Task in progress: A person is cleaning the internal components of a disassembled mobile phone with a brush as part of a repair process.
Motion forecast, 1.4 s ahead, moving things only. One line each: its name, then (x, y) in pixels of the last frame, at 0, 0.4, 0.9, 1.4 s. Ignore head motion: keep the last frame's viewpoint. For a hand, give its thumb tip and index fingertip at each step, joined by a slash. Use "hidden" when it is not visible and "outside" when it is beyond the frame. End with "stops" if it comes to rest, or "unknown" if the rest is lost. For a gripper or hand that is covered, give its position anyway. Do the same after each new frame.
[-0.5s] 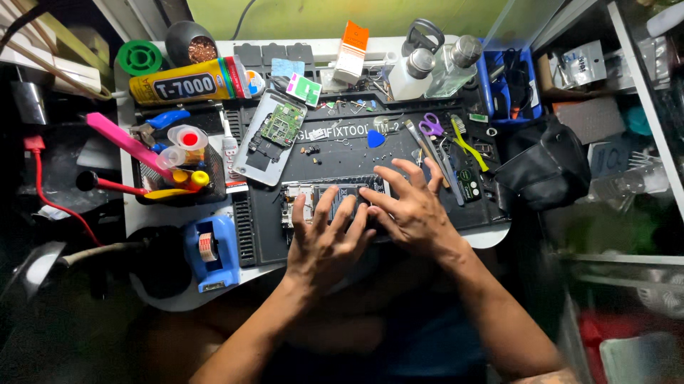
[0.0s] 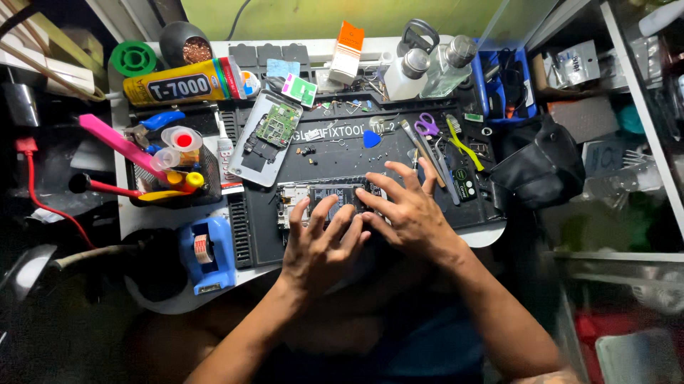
left hand: (368, 233)/(358, 219) (358, 232)/(353, 220) (355, 230)/(355, 220) (341, 232)/(345, 219)
right hand: (363, 215)/(360, 194) (355, 226)/(359, 194) (360, 226)/(359, 183) (349, 232)/(341, 183)

